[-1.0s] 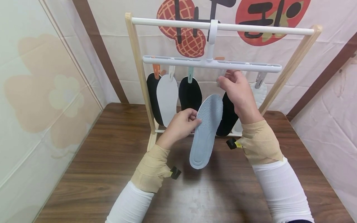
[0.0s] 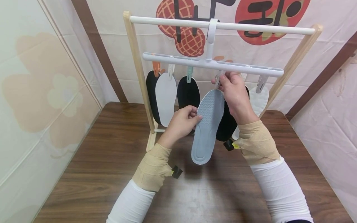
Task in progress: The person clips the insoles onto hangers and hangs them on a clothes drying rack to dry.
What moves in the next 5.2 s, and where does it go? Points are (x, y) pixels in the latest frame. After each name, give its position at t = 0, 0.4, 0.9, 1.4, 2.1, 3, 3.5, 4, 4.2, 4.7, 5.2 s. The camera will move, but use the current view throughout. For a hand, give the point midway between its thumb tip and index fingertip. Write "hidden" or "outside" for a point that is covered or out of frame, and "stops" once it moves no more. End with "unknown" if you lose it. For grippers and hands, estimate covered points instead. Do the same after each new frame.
light blue insole: (208, 126) (207, 127) (207, 126) (207, 125) (208, 123) (209, 121) (209, 121) (208, 120) (207, 119) (208, 117) (211, 114)
right hand: (213, 72) (214, 71) (214, 69) (213, 68) (213, 70) (212, 71) (211, 76) (210, 87) (208, 92) (209, 101) (209, 111)

